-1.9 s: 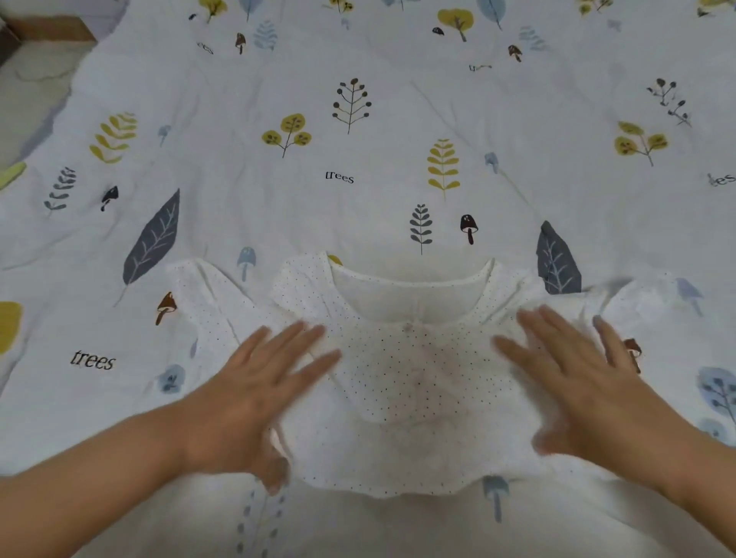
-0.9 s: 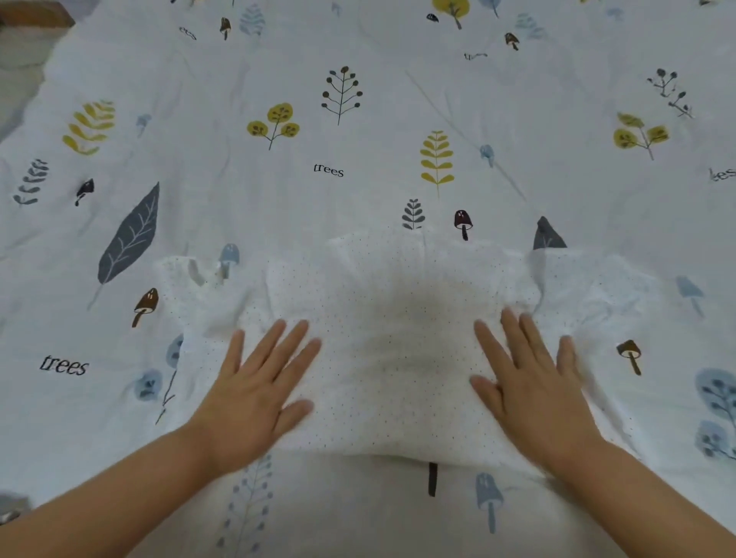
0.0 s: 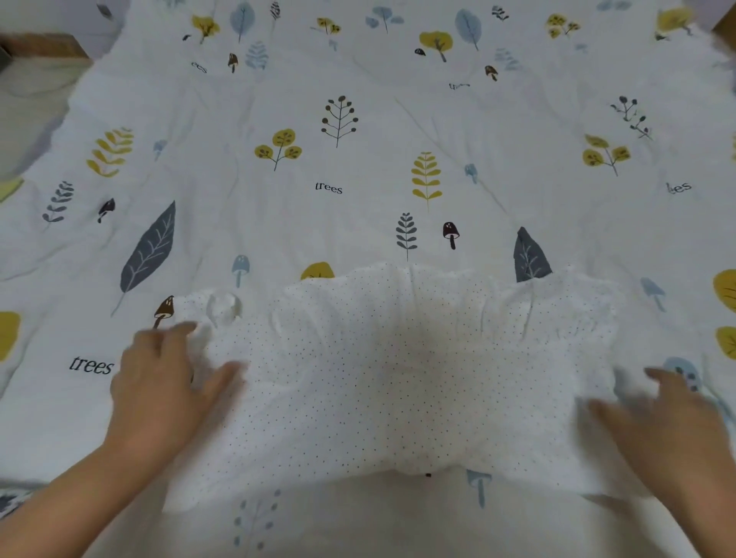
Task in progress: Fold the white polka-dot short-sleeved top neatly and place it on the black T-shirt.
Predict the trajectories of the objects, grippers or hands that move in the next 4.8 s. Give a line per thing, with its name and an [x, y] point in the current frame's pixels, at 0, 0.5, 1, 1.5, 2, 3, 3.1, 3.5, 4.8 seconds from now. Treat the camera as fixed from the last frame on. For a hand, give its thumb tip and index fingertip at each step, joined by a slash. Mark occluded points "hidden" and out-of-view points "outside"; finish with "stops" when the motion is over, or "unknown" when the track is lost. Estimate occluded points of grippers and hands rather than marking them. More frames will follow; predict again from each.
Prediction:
white polka-dot short-sleeved top: [403, 377] [370, 368] [387, 365] [381, 357] [402, 337] [327, 342] [309, 353] [270, 373] [247, 366]
left hand: [238, 375]/[193, 332] [242, 277]/[224, 292] [329, 354]/[323, 303] [463, 333]/[475, 308] [613, 356]/[527, 300] [313, 283]/[316, 225] [276, 290]/[279, 239] [173, 304]/[132, 276] [330, 316]/[321, 299]
right hand: [582, 412]/[622, 389] [456, 275]/[457, 286] [404, 332]/[430, 292] [576, 414]/[617, 391] [547, 445]/[564, 450] [285, 435]/[283, 394] [239, 502]/[239, 442] [178, 513]/[169, 448] [314, 427]/[336, 400]

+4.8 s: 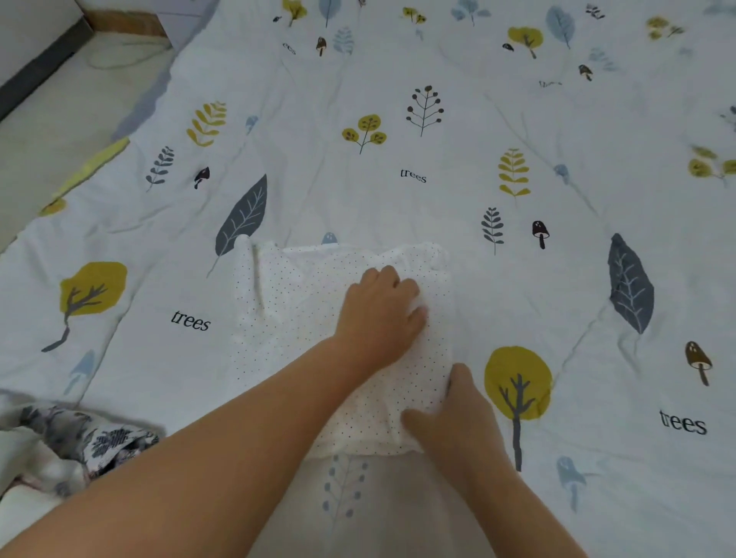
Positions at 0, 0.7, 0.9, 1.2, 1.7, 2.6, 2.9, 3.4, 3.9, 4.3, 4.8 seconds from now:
white polka-dot short-sleeved top: [343, 339] [308, 325] [288, 339] [289, 338] [291, 351] [227, 378] hidden hidden hidden hidden outside
left hand: [426, 300]/[411, 284] [296, 261]/[307, 246] [240, 283]/[233, 264] [290, 300]/[282, 257] [256, 320]/[222, 343] [179, 368]/[167, 300] unknown
right hand: [407, 407]/[430, 384] [242, 471]/[257, 382] [220, 421]/[222, 369] [264, 385]/[288, 328] [337, 326]/[363, 298] [262, 371]/[269, 291] unknown

